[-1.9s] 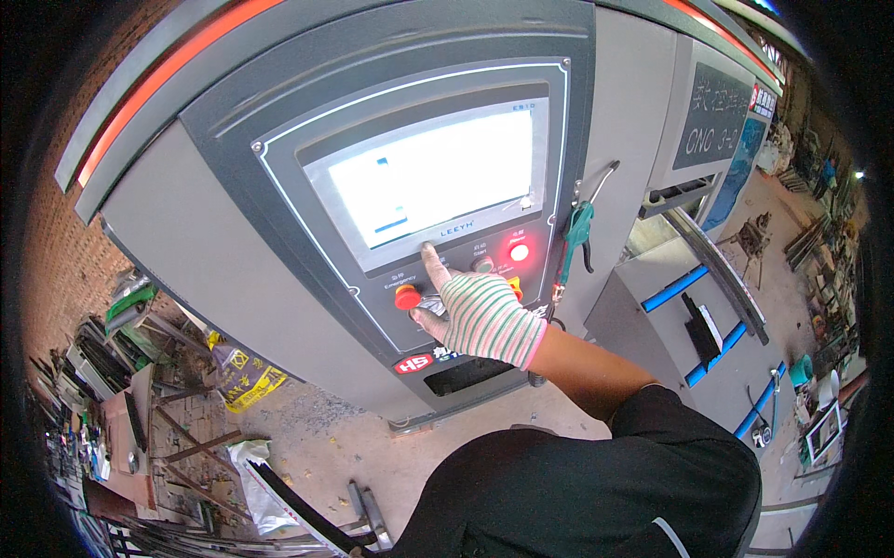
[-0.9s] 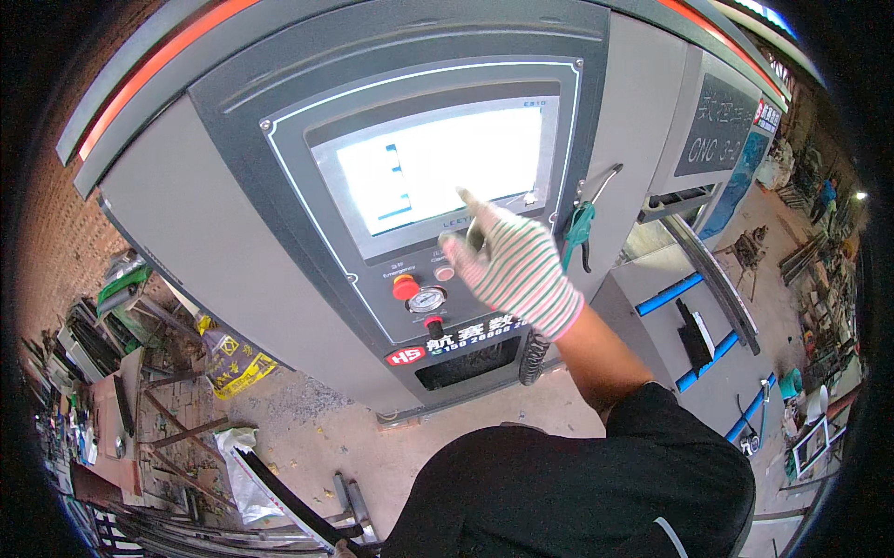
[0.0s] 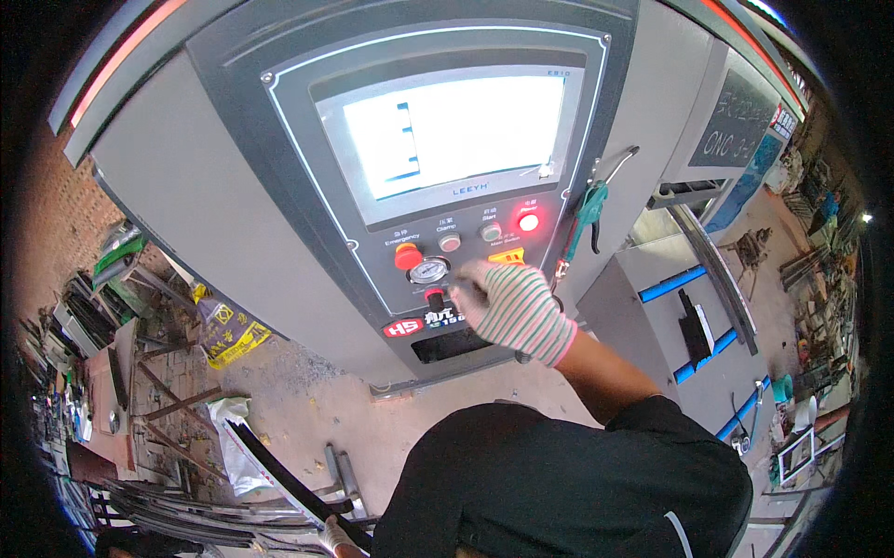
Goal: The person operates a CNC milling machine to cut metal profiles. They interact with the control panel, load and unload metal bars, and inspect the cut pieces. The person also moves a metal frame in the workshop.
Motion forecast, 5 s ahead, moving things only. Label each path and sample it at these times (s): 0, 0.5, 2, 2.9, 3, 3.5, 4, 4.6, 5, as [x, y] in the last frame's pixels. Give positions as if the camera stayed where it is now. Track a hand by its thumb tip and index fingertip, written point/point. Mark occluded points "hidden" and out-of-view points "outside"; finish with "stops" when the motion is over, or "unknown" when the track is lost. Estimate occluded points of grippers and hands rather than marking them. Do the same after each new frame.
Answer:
long curved black metal profile with white printed film: [316, 513] [300, 500] [318, 511] [311, 503] [312, 506] [313, 506] stops
left hand: [338, 509]/[339, 516] [340, 493]/[341, 500] [323, 505]/[319, 507] [326, 474]/[331, 476] [323, 476]/[329, 477] [311, 494]/[316, 495] [319, 497]/[315, 502] stops
right hand: [456, 292]/[460, 278] [440, 388]/[455, 380] [685, 394]/[689, 399] [679, 392]/[679, 399] [679, 394]/[679, 400] [666, 379]/[670, 383] [550, 255]/[553, 209] [495, 211]/[499, 177] [554, 355]/[563, 345]

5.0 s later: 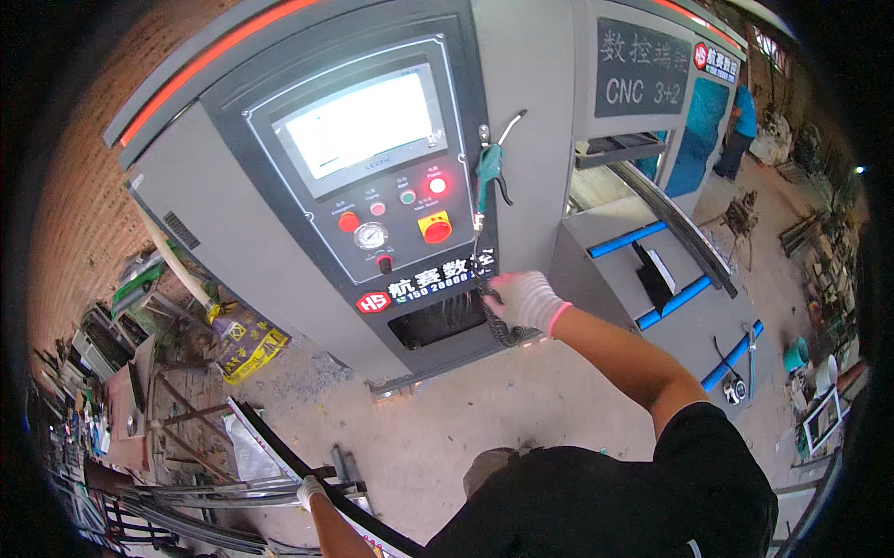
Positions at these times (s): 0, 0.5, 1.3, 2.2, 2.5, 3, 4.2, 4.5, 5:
long curved black metal profile with white printed film: [310, 483] [309, 484] [299, 489] [298, 493] [315, 436] stops
left hand: [311, 476]/[314, 483] [300, 465]/[307, 475] [302, 485]/[294, 495] [303, 487]/[284, 497] [308, 424]/[277, 409] [389, 181]/[352, 135] [358, 125]/[304, 94] [350, 122]/[296, 93] [341, 120]/[289, 90]
right hand: [489, 299]/[502, 294] [647, 337]/[654, 335] [667, 326]/[672, 327] [667, 328]/[670, 326] [661, 338]/[668, 333] [653, 342]/[659, 339] [645, 353]/[653, 351] stops

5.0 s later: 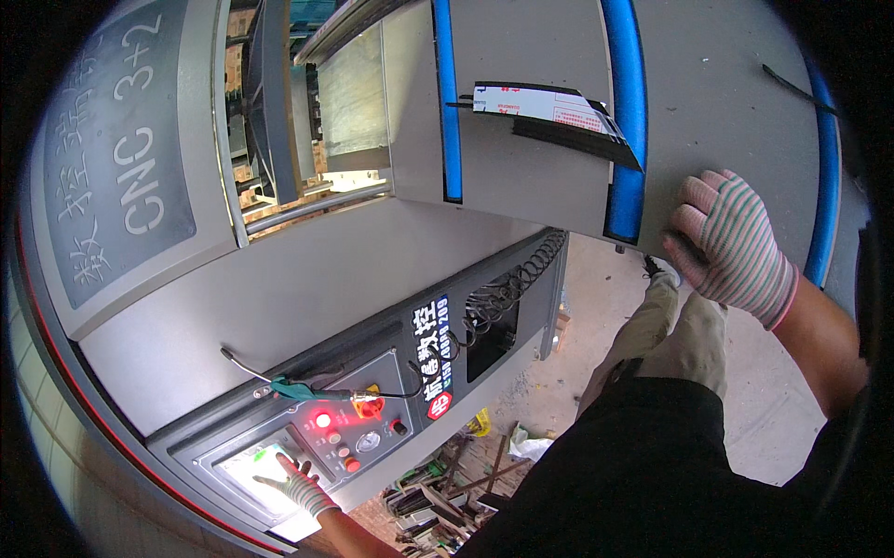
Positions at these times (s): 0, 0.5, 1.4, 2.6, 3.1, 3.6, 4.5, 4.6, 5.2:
left hand: [271, 454]/[253, 478] [294, 446]/[268, 470] [339, 447]/[306, 472] [297, 451]/[270, 473] [272, 458]/[252, 473] [267, 463]/[245, 478] [274, 460]/[254, 475] [275, 460]/[254, 475] [298, 458]/[290, 463]
right hand: [669, 241]/[682, 230] [703, 192]/[700, 174] [703, 179]/[698, 160] [698, 182]/[696, 160] [672, 234]/[689, 226] [669, 233]/[682, 223] [671, 235]/[685, 227] [672, 235]/[685, 227] [689, 208]/[688, 185]

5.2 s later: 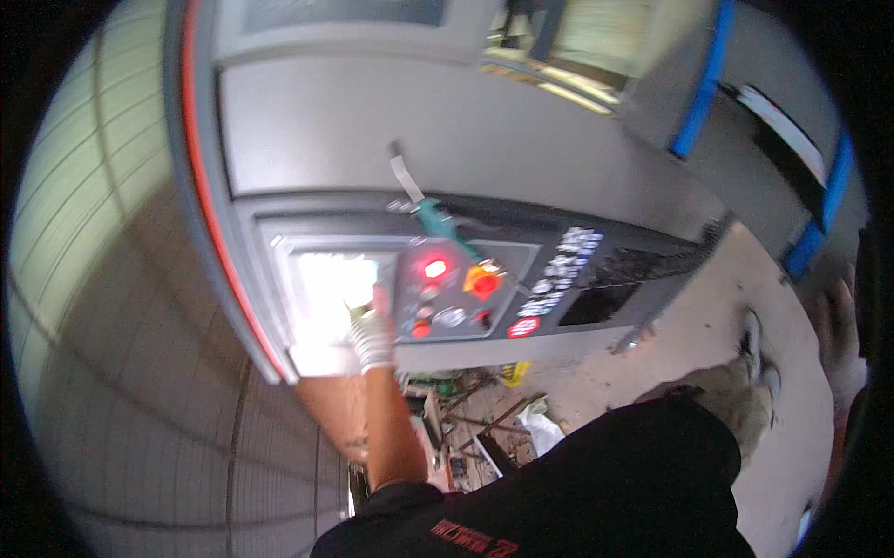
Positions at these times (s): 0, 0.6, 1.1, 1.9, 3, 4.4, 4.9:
left hand: [374, 296]/[359, 297] [382, 291]/[334, 299] [375, 287]/[327, 294] [350, 285]/[313, 291] stops
right hand: [826, 297]/[835, 278] [831, 283]/[838, 293] [835, 303]/[843, 274] [818, 301]/[826, 304] stops

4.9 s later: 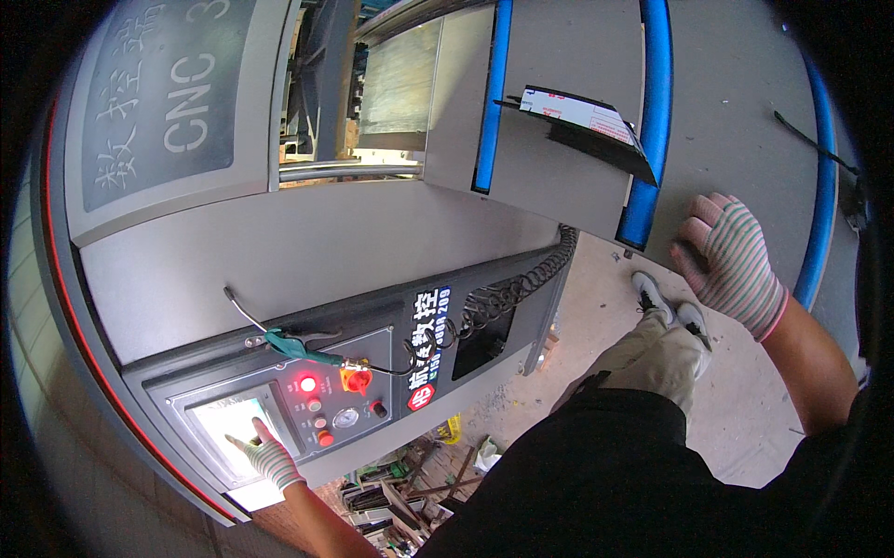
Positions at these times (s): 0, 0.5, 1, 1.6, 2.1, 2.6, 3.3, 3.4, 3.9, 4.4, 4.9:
long curved black metal profile with white printed film: [465, 523] [465, 523] [465, 523] [465, 523] [465, 523] [465, 523] [465, 523] [465, 523] [510, 551] [507, 545] outside
left hand: [254, 422]/[223, 437] [254, 419]/[222, 434] [257, 420]/[224, 433] [346, 433]/[316, 421] [492, 435]/[474, 425] [507, 478]/[498, 473] [524, 543]/[525, 548] [529, 543]/[533, 547] [537, 515]/[549, 517] [546, 506]/[546, 508] [561, 542]/[538, 553]
right hand: [680, 249]/[691, 243] [680, 248]/[691, 243] [680, 247]/[693, 244] [681, 239]/[696, 236] [680, 216]/[693, 209] [675, 170]/[681, 152] [663, 157]/[673, 142] [661, 149]/[673, 133] [643, 214]/[651, 203] [679, 229]/[692, 229] [631, 353]/[628, 350]

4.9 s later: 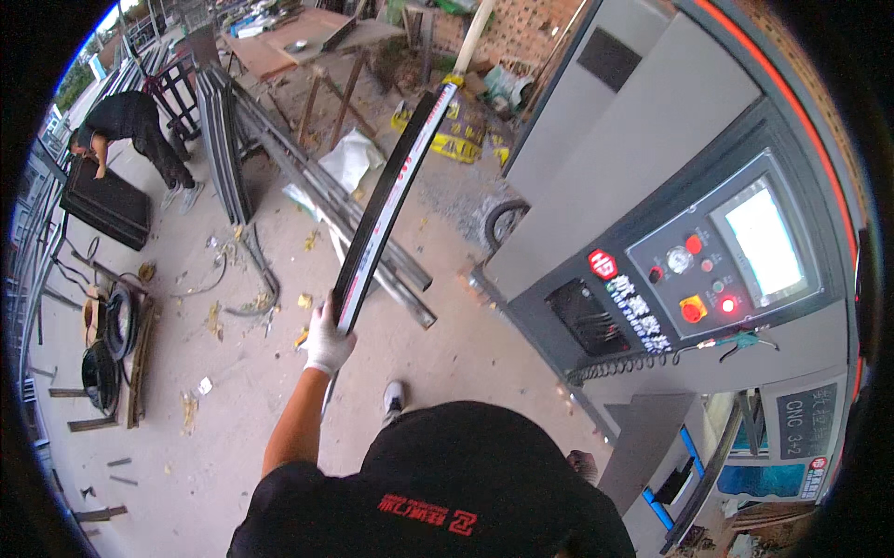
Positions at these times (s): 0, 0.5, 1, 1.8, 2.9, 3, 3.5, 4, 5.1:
long curved black metal profile with white printed film: [376, 230] [497, 242] [612, 416] [625, 508] [664, 466] [664, 467] [681, 466] [696, 450] [695, 432]
left hand: [349, 332]/[328, 290] [349, 343]/[337, 293] [417, 333]/[463, 304] [601, 450]/[629, 445] [693, 322]/[708, 300] [673, 330]/[689, 314] [605, 377]/[616, 367] [594, 375]/[601, 362] [594, 348]/[586, 350]
right hand: [569, 457]/[571, 455] [619, 365]/[632, 350] [587, 459]/[627, 430] [563, 554]/[583, 551] [591, 535]/[598, 543] [588, 537]/[595, 544] [618, 509]/[618, 516] [683, 441]/[679, 448] [692, 416]/[689, 419]

